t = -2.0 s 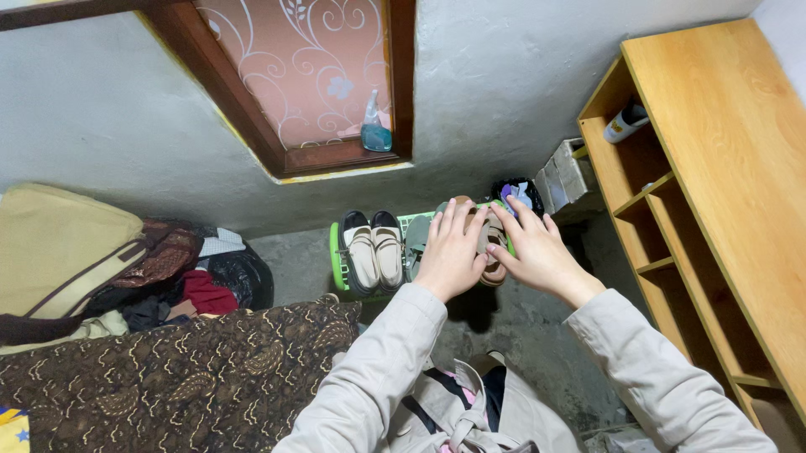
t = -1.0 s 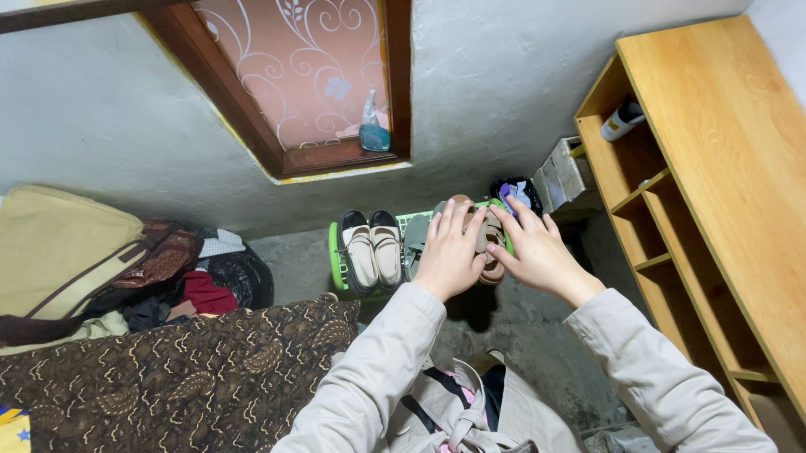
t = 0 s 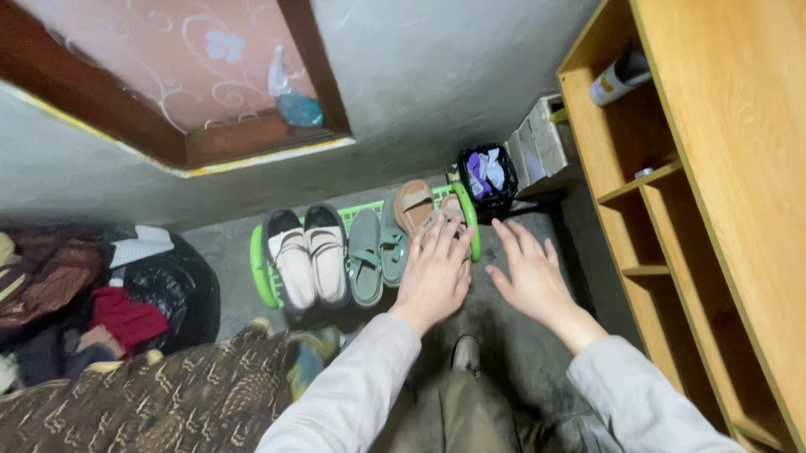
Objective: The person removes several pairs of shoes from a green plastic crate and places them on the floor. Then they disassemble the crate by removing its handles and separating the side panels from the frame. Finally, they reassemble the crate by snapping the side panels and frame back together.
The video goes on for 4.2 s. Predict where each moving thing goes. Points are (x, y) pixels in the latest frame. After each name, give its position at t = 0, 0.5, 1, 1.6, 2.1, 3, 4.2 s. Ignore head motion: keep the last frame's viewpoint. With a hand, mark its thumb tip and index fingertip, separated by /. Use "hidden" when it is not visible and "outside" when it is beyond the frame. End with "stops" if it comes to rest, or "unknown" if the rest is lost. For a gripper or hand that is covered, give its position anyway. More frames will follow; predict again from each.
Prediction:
tan strappy sandal: (453, 220) (453, 220) (453, 220) (453, 220) (453, 220) (462, 233) (462, 235)
left hand: (466, 272)/(469, 225) (469, 262)/(469, 223) (464, 274)/(455, 243) (463, 282)/(448, 238) (443, 292)/(439, 245) (465, 279)/(453, 231) (470, 292)/(463, 263)
right hand: (490, 271)/(498, 220) (490, 254)/(488, 223) (477, 276)/(474, 250) (480, 296)/(474, 265) (469, 299)/(465, 273) (480, 260)/(482, 254) (484, 268)/(480, 260)

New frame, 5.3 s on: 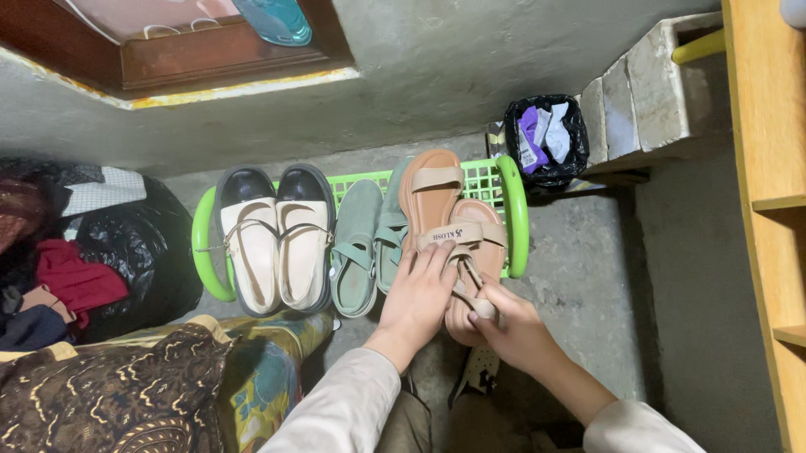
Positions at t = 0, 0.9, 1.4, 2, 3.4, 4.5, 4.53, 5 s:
tan strappy sandal: (476, 271) (557, 259) (594, 271) (562, 259) (565, 231) stops
tan strappy sandal: (432, 220) (432, 220) (432, 220) (432, 220) (432, 220) (437, 218) (437, 217) (462, 217)
left hand: (446, 290)/(452, 261) (552, 250)/(553, 227) (569, 290)/(585, 258) (548, 290)/(560, 260) (576, 277)/(588, 235) (419, 256)/(431, 216) (419, 256)/(430, 215) (450, 257)/(457, 197)
right hand: (473, 315)/(479, 299) (589, 274)/(603, 262) (610, 277)/(616, 267) (574, 266)/(579, 265) (589, 237)/(588, 216) (446, 268)/(452, 257) (446, 267)/(451, 257) (480, 241)/(481, 225)

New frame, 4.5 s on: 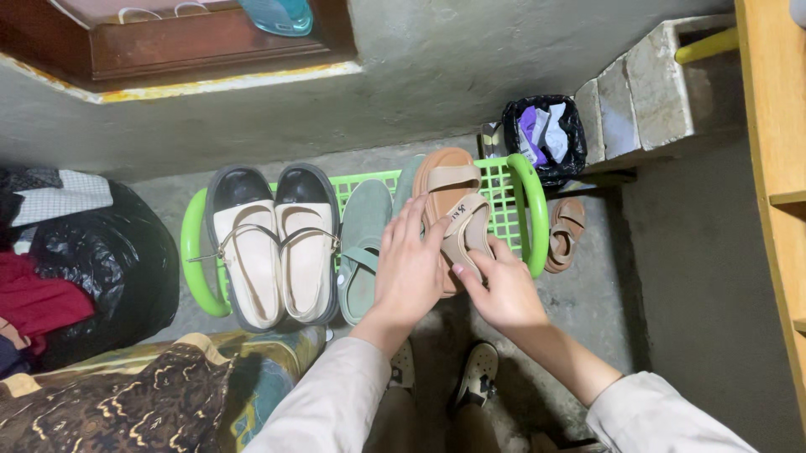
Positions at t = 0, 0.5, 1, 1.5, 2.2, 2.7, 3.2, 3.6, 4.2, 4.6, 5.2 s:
tan strappy sandal: (452, 219) (484, 216) (602, 221) (643, 240) (573, 275) (535, 277) (528, 272) (542, 265) (547, 261) (555, 260) (555, 260)
left hand: (434, 260)/(445, 217) (469, 260)/(476, 197) (595, 309)/(591, 212) (671, 323)/(637, 236) (584, 327)/(570, 270) (529, 305)/(526, 267) (504, 305)/(510, 272) (504, 303)/(513, 274) (523, 304)/(534, 271) (554, 305)/(566, 263) (495, 299)/(502, 242)
right hand: (460, 271)/(464, 261) (504, 242)/(502, 226) (633, 256)/(628, 241) (669, 295)/(671, 277) (580, 327)/(628, 281) (534, 306)/(563, 284) (515, 299)/(537, 288) (526, 291)/(548, 281) (540, 285)/(561, 267) (576, 273)/(587, 255) (532, 296)/(541, 258)

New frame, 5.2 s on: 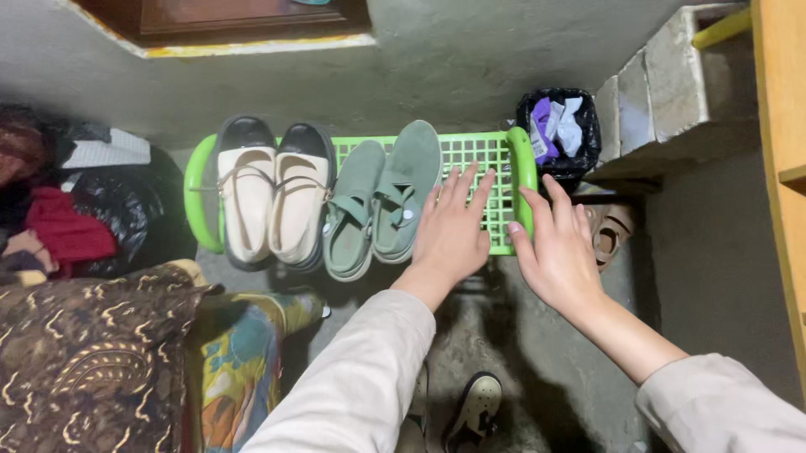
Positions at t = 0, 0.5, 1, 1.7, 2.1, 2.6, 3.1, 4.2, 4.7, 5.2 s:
sage green strap shoe: (407, 191) (407, 191) (407, 191) (403, 179) (409, 185) (414, 209) (457, 303) (570, 270) (593, 290) (596, 297)
left hand: (479, 236)/(489, 171) (353, 258)/(347, 205) (345, 261)/(337, 216) (353, 259)/(347, 248) (350, 270)/(347, 251) (387, 294)/(394, 250) (451, 395)/(456, 355) (529, 312)/(552, 268) (533, 315)/(565, 286) (528, 323)/(548, 292)
right hand: (515, 227)/(528, 188) (433, 259)/(426, 222) (385, 259)/(375, 228) (387, 261)/(381, 206) (408, 260)/(397, 243) (432, 285)/(423, 268) (491, 400)/(481, 371) (569, 321)/(578, 300) (575, 326)/(592, 313) (578, 326)/(597, 318)

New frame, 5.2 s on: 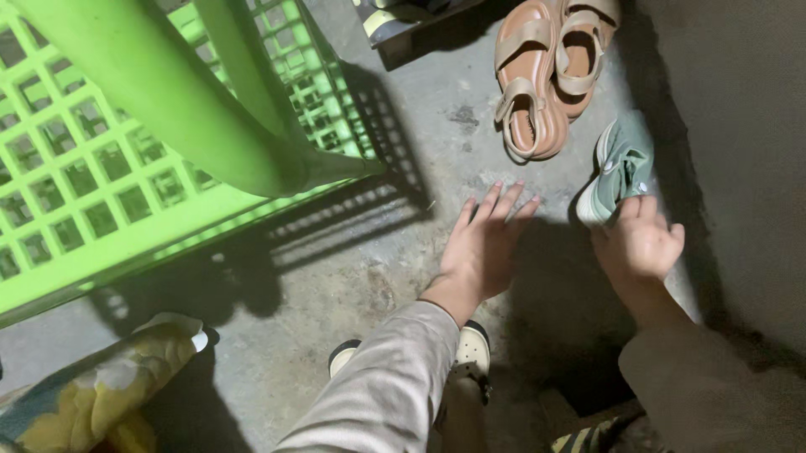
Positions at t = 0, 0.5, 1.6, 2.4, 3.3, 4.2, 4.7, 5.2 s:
sage green strap shoe: (618, 170) (601, 186) (671, 221) stops
sage green strap shoe: outside outside outside outside outside (633, 291) (588, 205) (562, 183)
right hand: (596, 229)/(629, 207) (592, 254)/(605, 242) unknown

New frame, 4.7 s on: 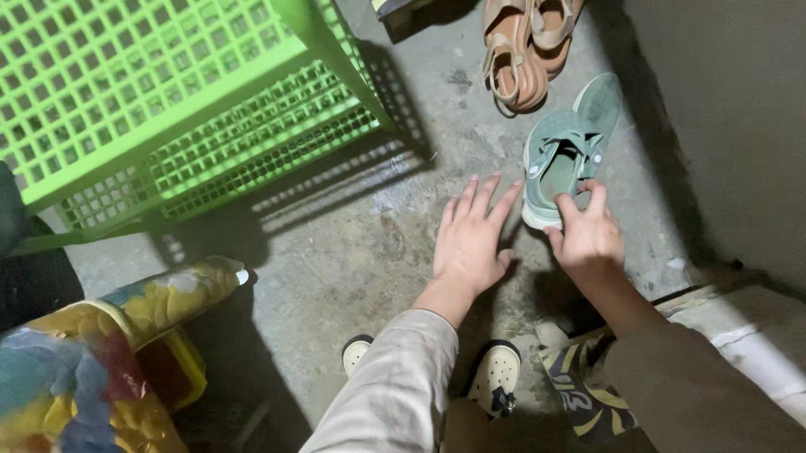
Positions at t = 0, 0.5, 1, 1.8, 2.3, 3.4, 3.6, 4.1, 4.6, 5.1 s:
sage green strap shoe: (555, 167) (545, 157) (544, 162) (555, 184) stops
cream Mary Jane shoe with black toe: outside outside outside outside outside outside outside outside (350, 325) (562, 232)
left hand: (505, 258)/(516, 181) (497, 257)/(504, 192) (493, 246)/(498, 172) (134, 228)/outside outside outside outside outside (286, 387)/(278, 286) (435, 309)/(448, 213)
right hand: (548, 232)/(556, 201) (535, 214)/(548, 191) (533, 215)/(543, 172) (76, 167)/outside outside outside outside outside (474, 426)/(468, 401) (595, 289)/(607, 256)

